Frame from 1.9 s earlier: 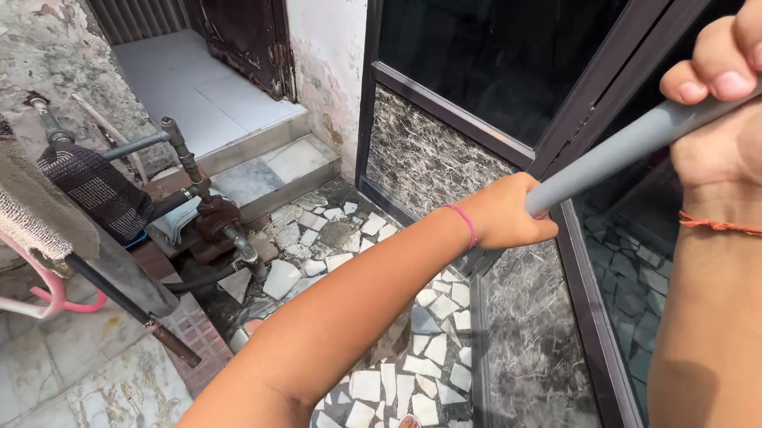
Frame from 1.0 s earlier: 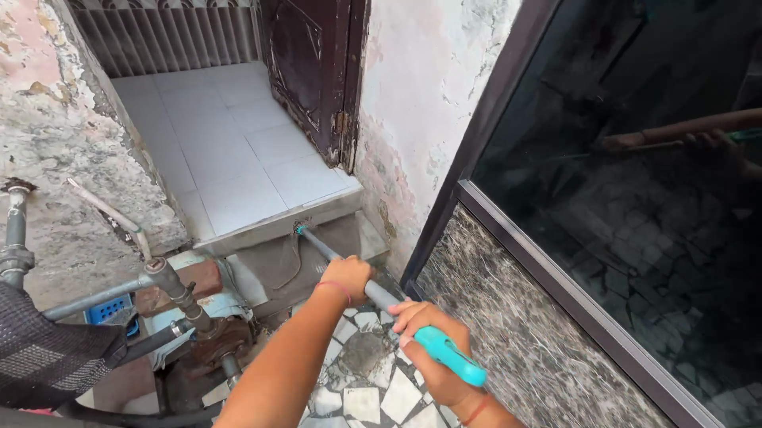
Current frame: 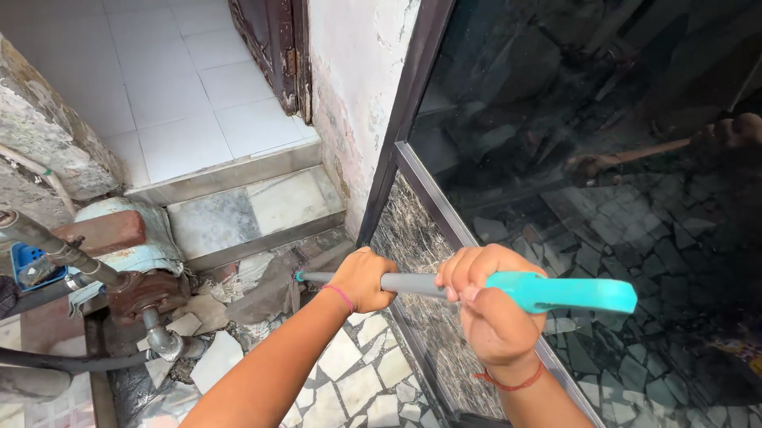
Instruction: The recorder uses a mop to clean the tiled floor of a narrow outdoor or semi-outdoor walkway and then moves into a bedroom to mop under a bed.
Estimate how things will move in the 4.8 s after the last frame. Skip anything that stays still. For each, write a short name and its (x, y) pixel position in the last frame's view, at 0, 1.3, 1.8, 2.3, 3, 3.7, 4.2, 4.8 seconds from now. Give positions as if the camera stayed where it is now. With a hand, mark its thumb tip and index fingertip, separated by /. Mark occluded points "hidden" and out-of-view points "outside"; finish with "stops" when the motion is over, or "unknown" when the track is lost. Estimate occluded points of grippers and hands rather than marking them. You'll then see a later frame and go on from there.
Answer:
grey floor mop with teal grip and brown cloth: (393, 282) outside outside outside outside outside outside hidden
left hand: (387, 289)/(385, 287) outside outside outside outside outside outside unknown
right hand: (471, 299)/(472, 303) outside outside outside unknown

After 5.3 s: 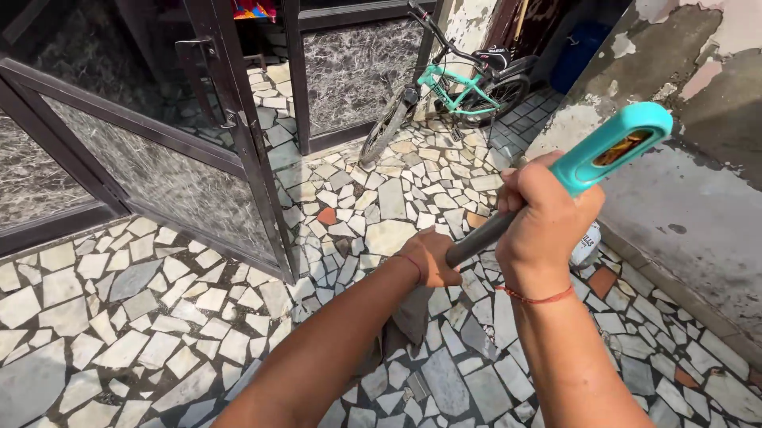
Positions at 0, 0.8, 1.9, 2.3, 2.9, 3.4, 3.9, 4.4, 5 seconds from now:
grey floor mop with teal grip and brown cloth: (458, 253) (287, 69) hidden outside outside outside (147, 95) (262, 74) (304, 131)
dark-framed glass door with marble-pattern panel: (149, 125) (136, 78) outside outside outside (83, 187) stops
left hand: (455, 282)/(448, 274) (253, 68)/(253, 59) outside outside outside (46, 123)/outside (165, 129)/(167, 120) (275, 100)/(278, 98) (318, 162)/(324, 162)
right hand: (522, 169)/(524, 184) outside unknown

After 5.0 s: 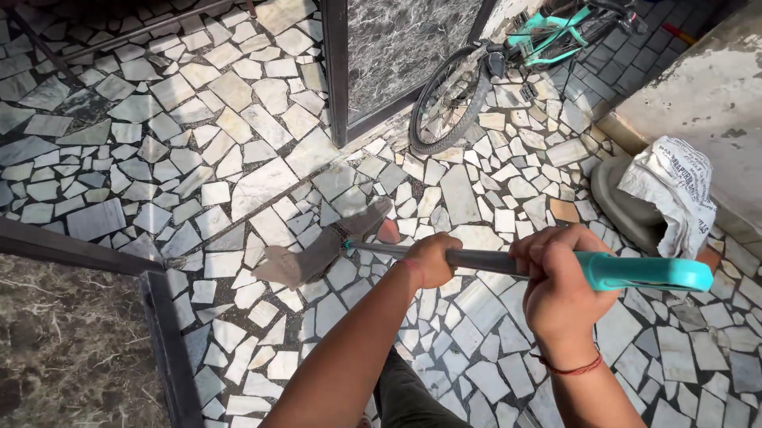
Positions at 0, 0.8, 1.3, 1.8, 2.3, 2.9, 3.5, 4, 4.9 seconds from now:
grey floor mop with teal grip and brown cloth: (458, 258) (480, 401) outside outside outside outside outside outside outside
left hand: (451, 263)/(457, 259) (455, 378)/(459, 361) outside outside outside outside outside outside outside
right hand: (548, 247)/(547, 268) outside outside outside outside outside outside outside outside

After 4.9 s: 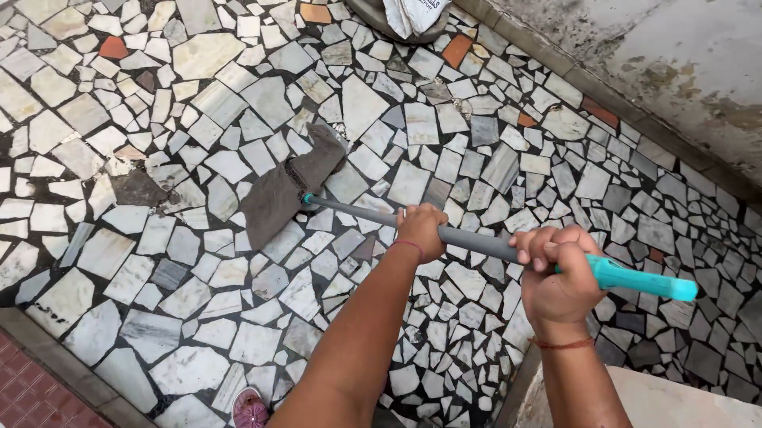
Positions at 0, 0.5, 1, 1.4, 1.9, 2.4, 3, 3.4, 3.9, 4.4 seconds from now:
grey floor mop with teal grip and brown cloth: (449, 235) (560, 397) outside outside outside outside outside outside outside outside
left hand: (440, 239)/(444, 234) (556, 407)/(545, 385) (246, 408)/(236, 404) outside outside outside outside outside outside outside
right hand: (556, 247)/(561, 262) outside outside outside outside outside outside outside unknown

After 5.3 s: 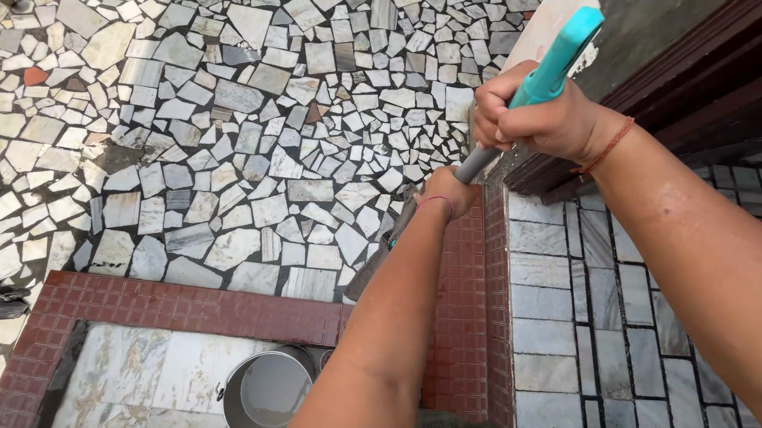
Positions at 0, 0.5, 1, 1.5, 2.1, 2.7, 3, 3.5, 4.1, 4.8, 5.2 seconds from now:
grey floor mop with teal grip and brown cloth: (468, 171) (435, 197) (129, 257) (56, 361) outside outside (19, 359) outside outside outside outside
left hand: (480, 189)/(469, 179) (451, 193)/(431, 199) (215, 212)/(212, 226) (89, 352)/(90, 344) outside (24, 347)/(22, 347) (111, 329)/(116, 331) (177, 326)/(171, 330) outside (18, 372)/(5, 374) outside
right hand: (503, 132)/(525, 122) (450, 174)/(482, 152) outside/(27, 198) (83, 374)/(74, 365) outside outside outside unknown

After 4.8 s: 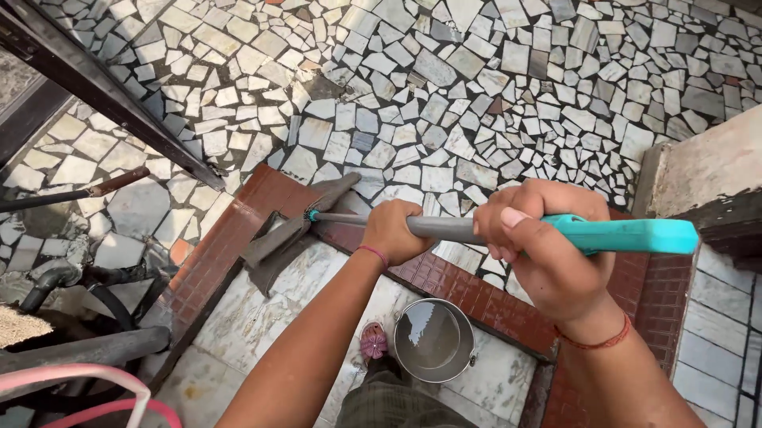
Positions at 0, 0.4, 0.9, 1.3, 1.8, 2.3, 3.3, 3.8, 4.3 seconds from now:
grey floor mop with teal grip and brown cloth: (417, 225) (730, 417) outside outside outside outside outside outside outside
left hand: (435, 236)/(416, 234) (678, 408)/(659, 391) outside outside outside (731, 360)/(736, 348) outside outside outside
right hand: (518, 220)/(532, 250) outside outside unknown

